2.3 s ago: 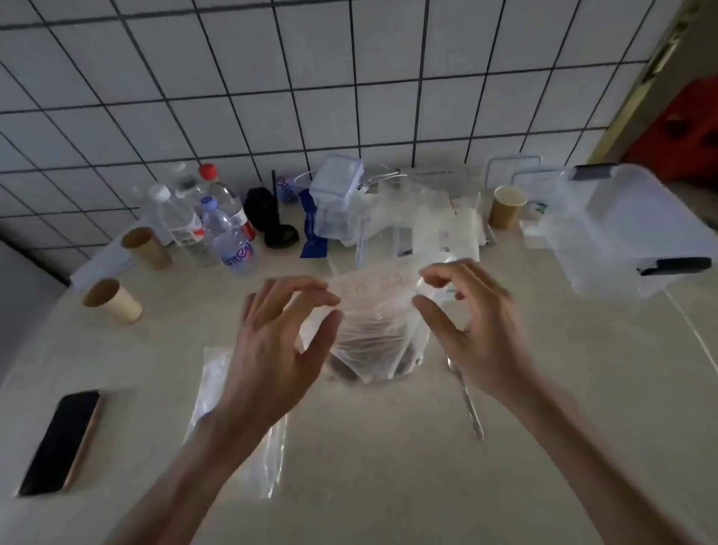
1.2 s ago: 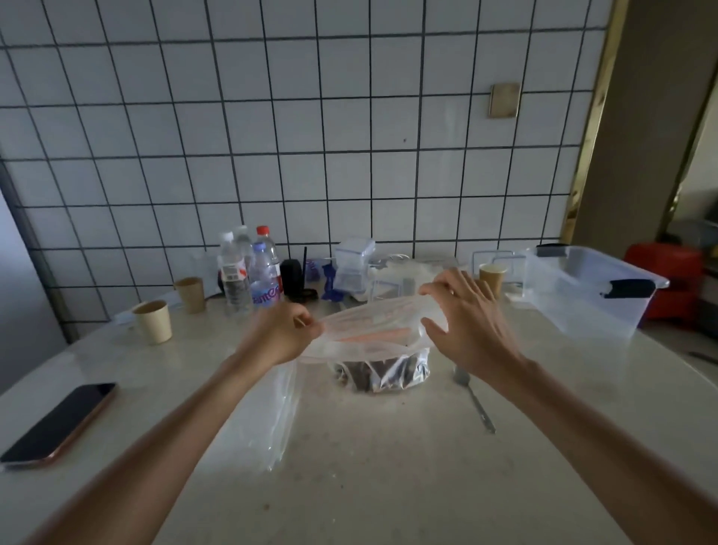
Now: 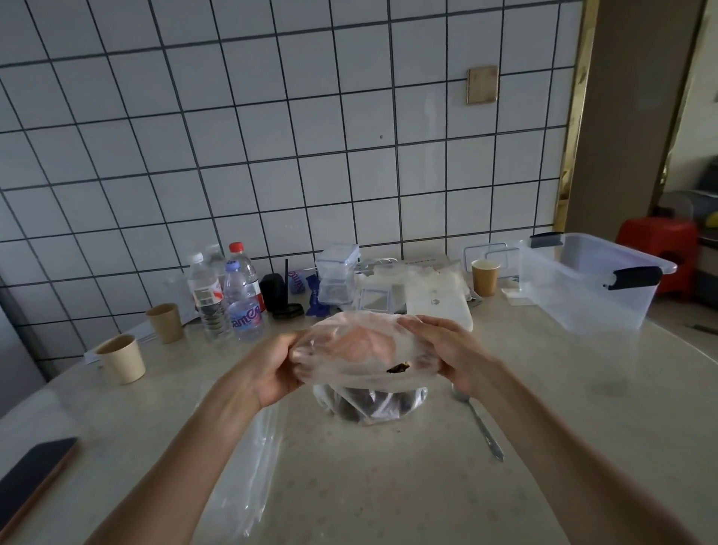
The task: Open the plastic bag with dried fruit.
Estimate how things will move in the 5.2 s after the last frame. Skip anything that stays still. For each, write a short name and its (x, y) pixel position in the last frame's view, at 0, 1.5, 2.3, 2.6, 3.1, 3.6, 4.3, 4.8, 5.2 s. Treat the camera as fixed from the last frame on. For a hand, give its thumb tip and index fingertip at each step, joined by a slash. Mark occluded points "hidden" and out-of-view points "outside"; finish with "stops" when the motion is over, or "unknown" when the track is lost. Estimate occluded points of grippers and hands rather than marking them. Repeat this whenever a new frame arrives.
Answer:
left hand: (318, 338)/(330, 339) (302, 364)/(311, 347) (312, 366)/(331, 364) (332, 355)/(313, 343) (322, 338)/(338, 349) (320, 332)/(317, 369) (321, 368)/(330, 373) (315, 374)/(326, 366) (321, 365)/(336, 365)
right hand: (398, 319)/(393, 326) (447, 333)/(437, 341) (434, 332)/(408, 345) (404, 353)/(426, 333) (409, 321)/(402, 334) (407, 329)/(414, 346) (424, 397)/(424, 397) (431, 351)/(422, 347) (431, 356)/(424, 353)

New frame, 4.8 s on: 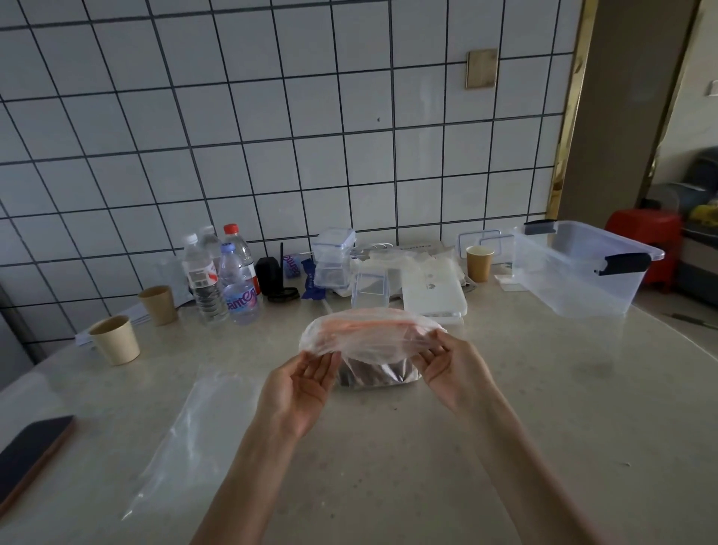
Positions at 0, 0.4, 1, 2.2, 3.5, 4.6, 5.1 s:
plastic bag of dried fruit: (375, 346) (375, 352) (368, 363) (370, 366) (367, 356) (368, 369) (373, 374)
left hand: (314, 353)/(325, 345) (320, 344)/(335, 345) (321, 341)/(326, 347) (331, 330)/(335, 343) (316, 375)/(320, 356) (327, 340)/(331, 357) (342, 346)/(335, 343)
right hand: (428, 332)/(420, 328) (428, 337)/(421, 334) (413, 324)/(409, 340) (395, 331)/(391, 355) (417, 360)/(415, 348) (410, 340)/(405, 352) (410, 338)/(420, 342)

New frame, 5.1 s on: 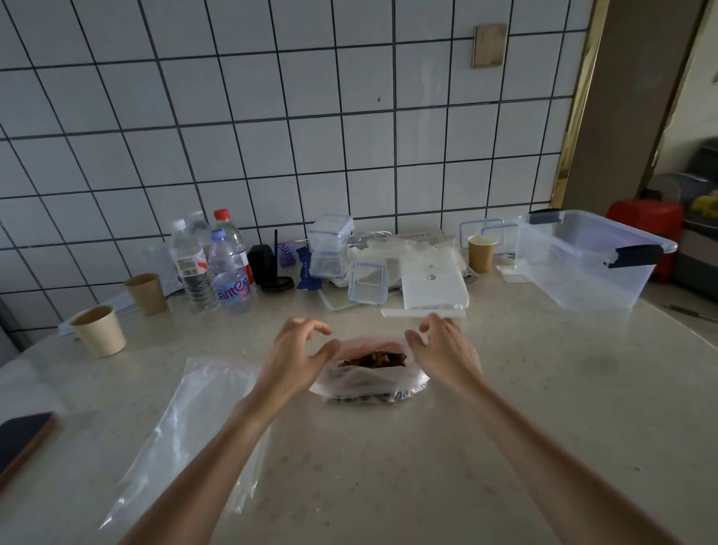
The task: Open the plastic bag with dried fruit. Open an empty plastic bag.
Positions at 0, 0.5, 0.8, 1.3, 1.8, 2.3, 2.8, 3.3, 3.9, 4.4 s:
plastic bag of dried fruit: (371, 370) (368, 382) (359, 367) (354, 366) (346, 387) stops
small clear zip bag: (241, 433) (241, 433) (241, 433) (241, 433) (241, 433) (193, 458) (201, 451) (355, 384) (345, 413) (352, 412)
left hand: (338, 341)/(332, 337) (337, 403)/(339, 346) (328, 387)/(326, 332) (327, 386)/(322, 338) (224, 374)/(205, 366) (170, 395)/(169, 398) (204, 337)/(208, 341) (312, 326)/(305, 323) (299, 327)/(312, 357) (326, 351)/(332, 353)
right hand: (411, 332)/(420, 336) (401, 397)/(385, 351) (393, 387)/(377, 345) (389, 375)/(379, 349) (385, 405)/(384, 411) (386, 419)/(385, 425) (359, 372)/(361, 393) (384, 341)/(375, 342) (378, 349)/(365, 351) (354, 362)/(377, 377)

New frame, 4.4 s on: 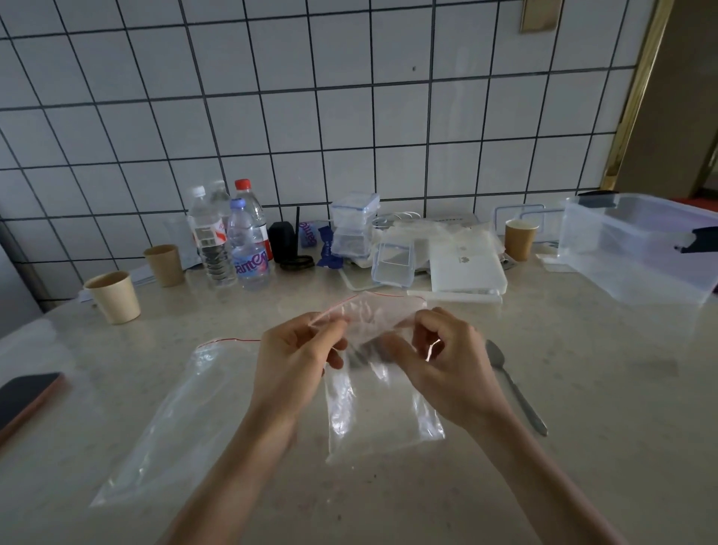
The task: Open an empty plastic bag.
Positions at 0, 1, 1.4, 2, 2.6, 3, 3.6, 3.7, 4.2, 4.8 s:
small clear zip bag: (379, 376) (375, 353) (385, 351) (376, 350) (372, 316) (385, 327) stops
left hand: (347, 320)/(354, 323) (326, 314)/(327, 316) (349, 322)/(365, 321) (375, 351)/(359, 340) (333, 322)/(319, 329) (351, 333)/(336, 319) (342, 326)/(365, 317) (336, 329)/(365, 321) (363, 340)/(357, 348) (352, 341)/(345, 332)
right hand: (379, 334)/(404, 354) (425, 324)/(420, 321) (421, 314)/(396, 317) (393, 346)/(390, 335) (416, 325)/(427, 328) (420, 333)/(419, 324) (425, 320)/(388, 315) (425, 327)/(387, 317) (406, 335)/(406, 335) (422, 332)/(410, 325)

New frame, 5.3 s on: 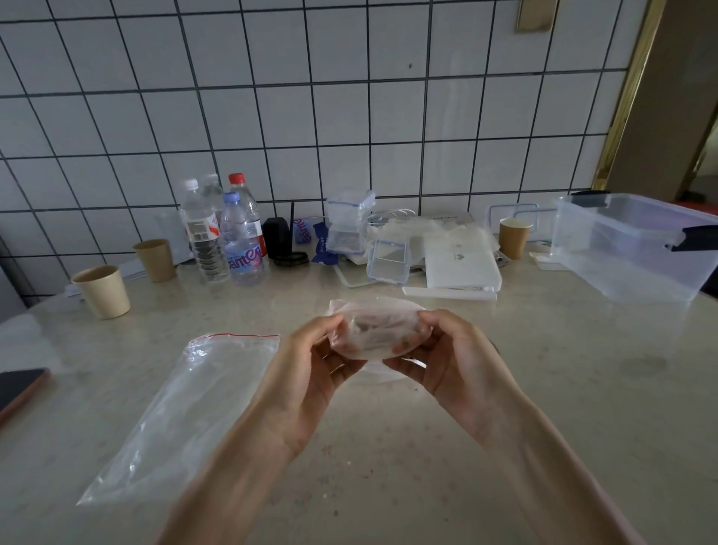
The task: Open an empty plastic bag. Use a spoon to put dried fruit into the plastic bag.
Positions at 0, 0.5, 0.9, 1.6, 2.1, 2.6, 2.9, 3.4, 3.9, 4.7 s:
plastic bag of dried fruit: (378, 362) (378, 362) (378, 362) (378, 362) (378, 362) (378, 362) (378, 362) (378, 362) (401, 346) (379, 335)
small clear zip bag: (379, 333) (373, 340) (373, 343) (381, 381) (379, 408) (382, 405) (389, 397) stops
metal spoon: (505, 383) (505, 383) (505, 383) (505, 383) (505, 383) (505, 383) (507, 381) (510, 378) (482, 345) (439, 323)
left hand: (343, 319)/(365, 316) (365, 350)/(353, 345) (343, 329)/(334, 332) (383, 376)/(380, 350) (388, 448)/(381, 380) (359, 425)/(370, 411) (382, 390)/(374, 385) (336, 345)/(329, 340) (348, 330)/(337, 316) (345, 331)/(332, 298)
right hand: (414, 320)/(392, 318) (386, 350)/(379, 332) (409, 336)/(414, 326) (413, 351)/(375, 356) (386, 409)/(394, 412) (397, 420)/(396, 406) (399, 365)/(403, 371) (497, 357)/(515, 358) (460, 316)/(457, 331) (464, 299)/(447, 315)

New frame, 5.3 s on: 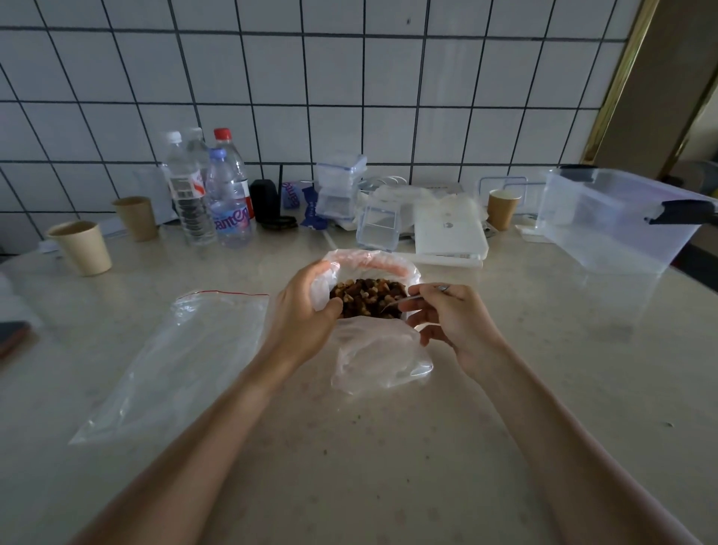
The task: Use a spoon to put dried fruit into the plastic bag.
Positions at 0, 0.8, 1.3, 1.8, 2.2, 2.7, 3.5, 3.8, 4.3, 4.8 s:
metal spoon: (415, 297) (401, 289) (419, 288) (413, 321) (419, 295) (421, 295) (400, 299) (394, 300) (396, 293) (413, 286)
left hand: (335, 298)/(326, 257) (352, 333)/(334, 336) (347, 343)/(348, 349) (344, 330)/(346, 331) (353, 334)/(354, 334) (320, 297)/(315, 303) (333, 295)/(336, 280) (343, 290)/(344, 276) (335, 286)/(335, 276) (349, 327)/(319, 360)
right hand: (424, 292)/(408, 297) (430, 281)/(412, 287) (445, 271)/(430, 280) (430, 261)/(423, 302) (452, 246)/(437, 277) (452, 268)/(433, 284) (425, 283)/(403, 298) (408, 289)/(387, 299) (426, 285)/(403, 294) (450, 267)/(425, 280)

